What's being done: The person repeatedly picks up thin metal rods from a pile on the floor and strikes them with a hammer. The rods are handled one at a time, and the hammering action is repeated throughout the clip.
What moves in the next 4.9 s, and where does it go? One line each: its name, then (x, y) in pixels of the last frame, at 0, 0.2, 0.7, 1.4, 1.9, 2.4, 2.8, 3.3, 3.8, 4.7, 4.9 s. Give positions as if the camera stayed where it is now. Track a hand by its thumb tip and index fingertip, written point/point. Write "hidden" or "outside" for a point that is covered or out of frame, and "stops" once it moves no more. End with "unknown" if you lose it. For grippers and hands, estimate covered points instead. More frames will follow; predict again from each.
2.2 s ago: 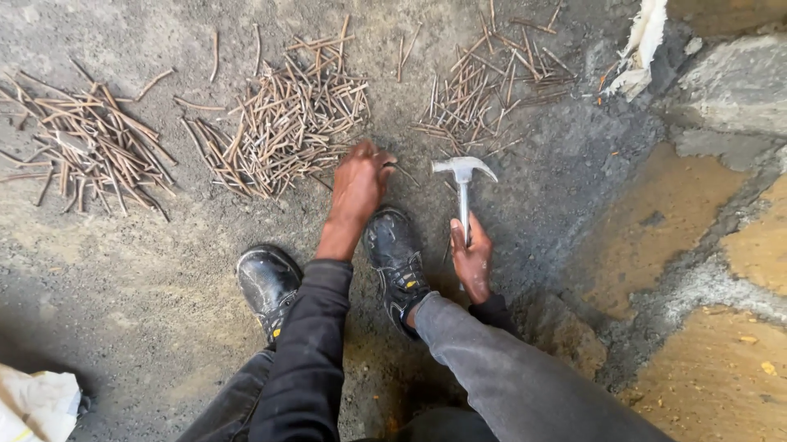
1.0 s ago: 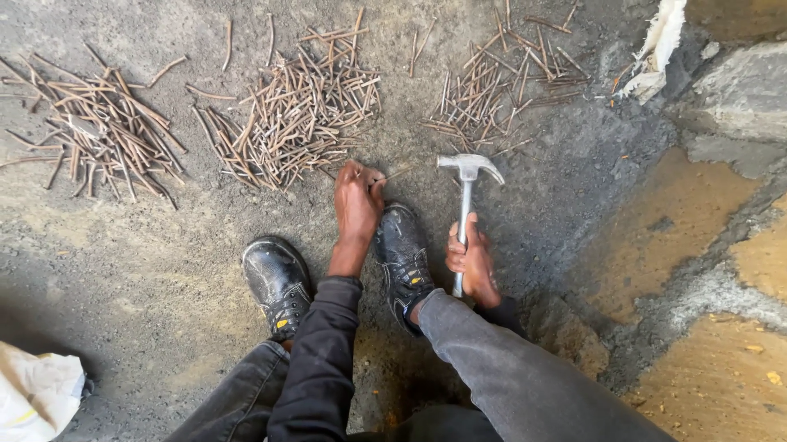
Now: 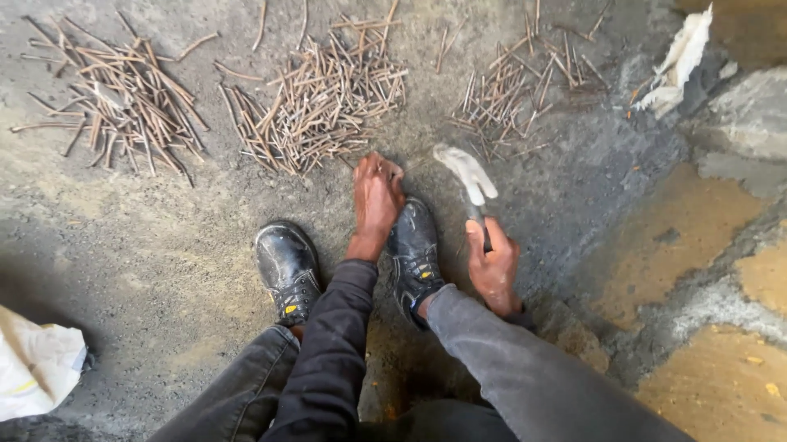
metal claw hammer: (473, 200) (448, 198) (473, 196) (476, 205) (480, 193) (480, 197) (484, 196) (489, 194) (489, 197) (485, 197) (470, 205)
thin rusty metal rod: (407, 173) (407, 173) (407, 175) (406, 171) (407, 172) (424, 161) hidden hidden hidden hidden hidden
left hand: (401, 178)/(396, 178) (402, 178)/(399, 178) (403, 180)/(397, 179) (403, 176)/(395, 176) (408, 178)/(396, 176) (418, 171)/(417, 173) (429, 126)/(424, 124) (344, 49)/(345, 50) (412, 169)/(399, 157) (401, 180)/(393, 179) (399, 177)/(394, 179)
right hand: (473, 217)/(470, 234) (448, 222)/(455, 234) (476, 223)/(470, 228) (476, 226)/(469, 223) (480, 221)/(471, 221) (481, 219)/(467, 224) (485, 219)/(469, 222) (479, 222)/(471, 214) (479, 220)/(471, 218) (481, 221)/(471, 219) (467, 228)/(467, 224)

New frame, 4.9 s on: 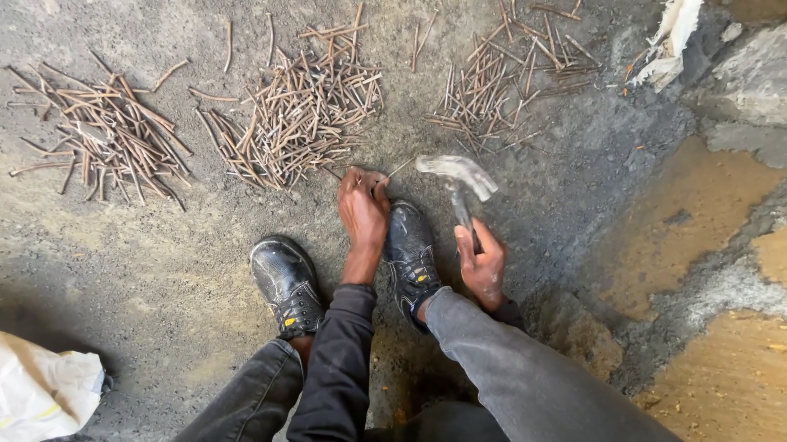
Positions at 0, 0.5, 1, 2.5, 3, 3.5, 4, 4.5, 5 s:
metal claw hammer: (460, 204) (453, 201) (455, 197) (437, 206) (464, 189) stops
thin rusty metal rod: hidden hidden hidden hidden hidden hidden hidden (386, 99) (389, 170)
left hand: (388, 181)/(383, 184) (390, 183)/(383, 184) (390, 182)/(386, 183) (392, 177)/(385, 180) (389, 183)/(384, 183) (391, 116)/(384, 112) (353, 99)/(351, 104) (371, 75)/(385, 116) (373, 166)/(371, 159)
right hand: (459, 228)/(459, 223) (448, 227)/(461, 210) (456, 227)/(464, 213) (437, 228)/(448, 208) (469, 214)/(459, 212) (465, 217)/(460, 209) (462, 217)/(458, 209) stops

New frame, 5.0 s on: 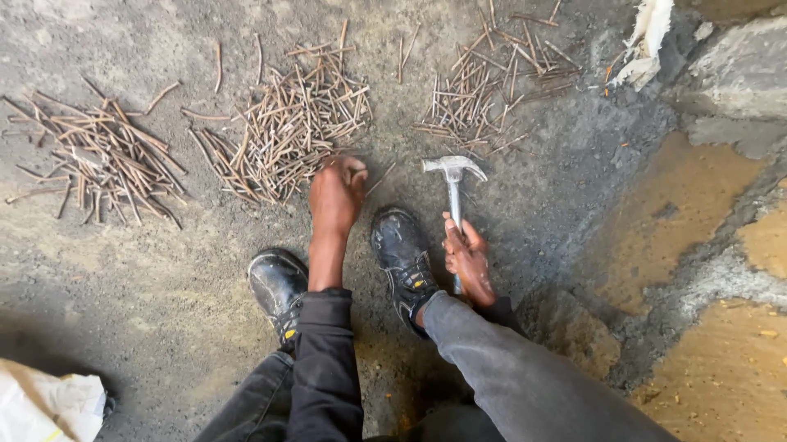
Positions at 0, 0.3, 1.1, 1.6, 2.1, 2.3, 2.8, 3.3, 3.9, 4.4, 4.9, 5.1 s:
metal claw hammer: (454, 199) (457, 202) (455, 197) (438, 200) (439, 204) (454, 208) (462, 207) (445, 204) (455, 207) (459, 213) (452, 200) (454, 206)
thin rusty metal rod: (380, 180) (384, 182) (392, 178) (392, 181) (391, 183) (396, 177) (400, 177) (397, 177) stops
left hand: (364, 177)/(362, 170) (375, 202)/(367, 195) (380, 189)/(374, 192) (383, 191)/(378, 195) (386, 190)/(379, 196) (387, 192)/(380, 196) (386, 191)/(378, 194) (385, 194)/(379, 196) (382, 187)/(377, 191) (380, 185)/(375, 192) (384, 194)/(375, 190) (379, 188)/(374, 190)
right hand: (450, 222)/(446, 217) (456, 220)/(439, 230) (463, 217)/(446, 241) (436, 229)/(446, 241) (443, 235)/(453, 246) (451, 238)/(456, 243) (466, 241)/(463, 250) (452, 235)/(453, 249) (457, 236)/(452, 248) (456, 235)/(455, 248) (454, 226)/(452, 244) (457, 232)/(451, 245)

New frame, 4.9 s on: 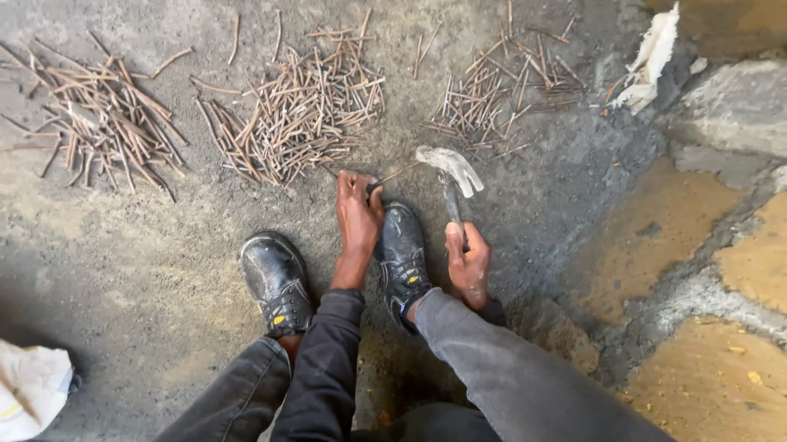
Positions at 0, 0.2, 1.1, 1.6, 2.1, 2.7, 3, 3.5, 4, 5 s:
metal claw hammer: (451, 198) (453, 204) (454, 198) (466, 197) (465, 203) (465, 201) (464, 202) (464, 203) (465, 202) (427, 208)
thin rusty metal rod: (396, 173) (393, 172) (396, 172) (445, 143) hidden hidden hidden hidden hidden hidden
thin rusty metal rod: hidden hidden hidden hidden hidden hidden (392, 162) (393, 177) (395, 175) (386, 179)
left hand: (383, 189)/(374, 184) (379, 182)/(373, 185) (381, 182)/(375, 182) (423, 149)/(420, 151) (337, 108)/(325, 108) (347, 117)/(342, 128) (396, 171)/(392, 176) (387, 196)/(378, 192) (384, 185)/(378, 184) (387, 183)/(378, 187)
right hand: (453, 223)/(449, 242) (456, 230)/(447, 242) (457, 223)/(452, 240) (461, 229)/(451, 243) (459, 228)/(449, 242) (458, 227)/(450, 242) (457, 228)/(449, 243) (457, 227)/(448, 242) (460, 227)/(449, 241) (432, 223)/(436, 237)

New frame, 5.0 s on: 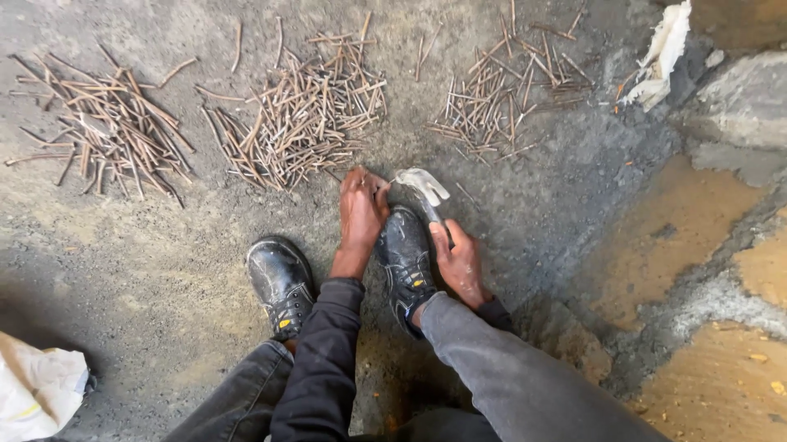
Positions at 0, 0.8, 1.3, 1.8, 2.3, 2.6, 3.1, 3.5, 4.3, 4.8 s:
metal claw hammer: (430, 211) (457, 212) (439, 216) (443, 206) (432, 209) (439, 210) (469, 204) stops
thin rusty metal rod: hidden hidden hidden hidden hidden hidden hidden hidden (326, 63) (406, 166)
left hand: (391, 185)/(381, 189) (390, 184)/(383, 189) (390, 185)/(381, 185) (390, 186)/(381, 185) (388, 186)/(383, 187) (389, 183)/(383, 186) (380, 180)/(378, 181) (444, 156)/(438, 139) (326, 74)/(317, 75) (389, 175)/(387, 173)
right hand: (435, 226)/(440, 241) (453, 225)/(452, 236) (436, 226)/(441, 232) (444, 224)/(446, 235) (431, 224)/(439, 234) (439, 224)/(442, 232) (471, 220)/(457, 227) stops

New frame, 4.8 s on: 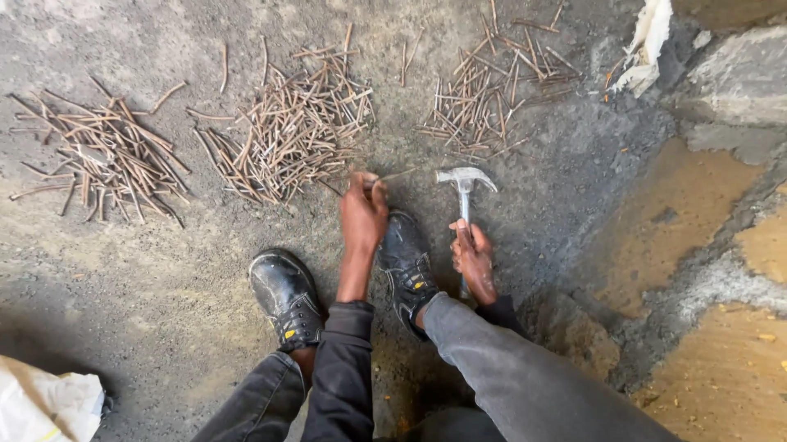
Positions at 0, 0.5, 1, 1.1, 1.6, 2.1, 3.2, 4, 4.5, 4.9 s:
metal claw hammer: (465, 207) (464, 210) (456, 216) (435, 215) (425, 214) (452, 204) (437, 202) (447, 204) (442, 212) (442, 215)
left hand: (381, 184)/(379, 182) (377, 194)/(373, 190) (376, 191)/(370, 191) (377, 191)/(372, 193) (381, 189)/(374, 192) (383, 197)/(374, 195) (380, 198)/(376, 199) (381, 200)/(372, 196) (378, 193)/(372, 197) (377, 192)/(371, 197)
right hand: (463, 221)/(453, 229) (467, 222)/(453, 231) (450, 234)/(452, 236) (433, 232)/(434, 230) (423, 232)/(432, 231) (452, 225)/(450, 227) (437, 224)/(443, 211) (452, 229)/(454, 220) (450, 233)/(450, 219) (444, 236)/(452, 220)

